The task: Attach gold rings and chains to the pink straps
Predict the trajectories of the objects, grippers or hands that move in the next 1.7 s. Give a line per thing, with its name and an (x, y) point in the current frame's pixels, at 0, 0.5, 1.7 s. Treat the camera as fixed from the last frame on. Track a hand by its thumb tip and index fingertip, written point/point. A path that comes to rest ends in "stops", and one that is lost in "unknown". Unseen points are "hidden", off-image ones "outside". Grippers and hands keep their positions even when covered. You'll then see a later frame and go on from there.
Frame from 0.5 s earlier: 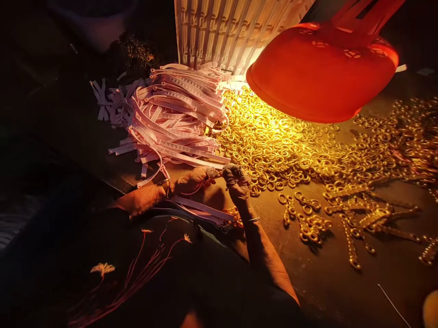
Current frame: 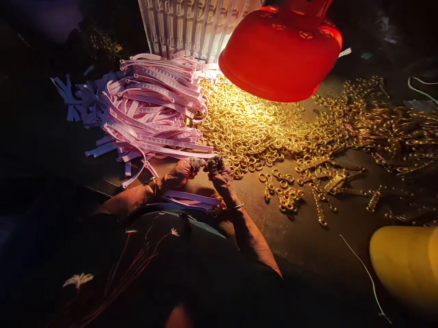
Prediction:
pink strap: (199, 164) (201, 167) (199, 202)
gold ring with chain: hidden (216, 165) (220, 202)
left hand: (204, 165)/(200, 166) (207, 164)/(204, 168) (207, 207)/(199, 207)
right hand: (210, 161)/(205, 164) (210, 162)/(206, 165) (199, 203)/(204, 206)

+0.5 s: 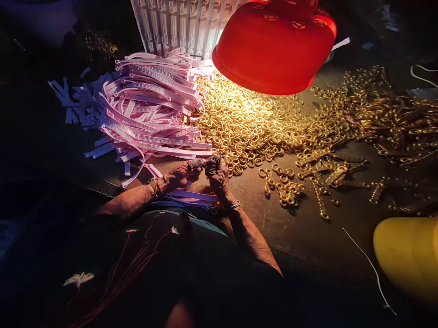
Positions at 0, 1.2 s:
pink strap: (199, 164) (198, 199)
gold ring with chain: (214, 162) (220, 199)
left hand: (205, 162)/(202, 165) (206, 203)/(198, 204)
right hand: (208, 159)/(205, 162) (198, 200)/(204, 203)

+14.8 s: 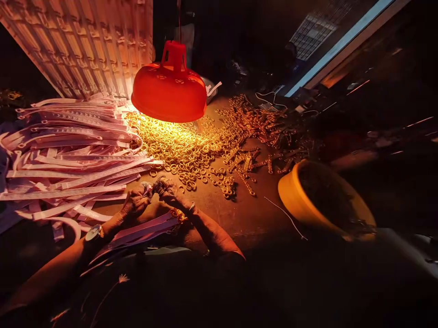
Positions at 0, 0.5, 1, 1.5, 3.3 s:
pink strap: (146, 190) (139, 201) (143, 197) (151, 187) (150, 231)
left hand: (156, 194)/(149, 194) (153, 189)/(146, 192) (153, 181)/(151, 183) (155, 183)/(155, 186) (161, 227)/(152, 227)
right hand: (160, 189)/(162, 191) (156, 191)/(155, 192) (162, 170)/(161, 177) (160, 181)/(157, 186) unknown

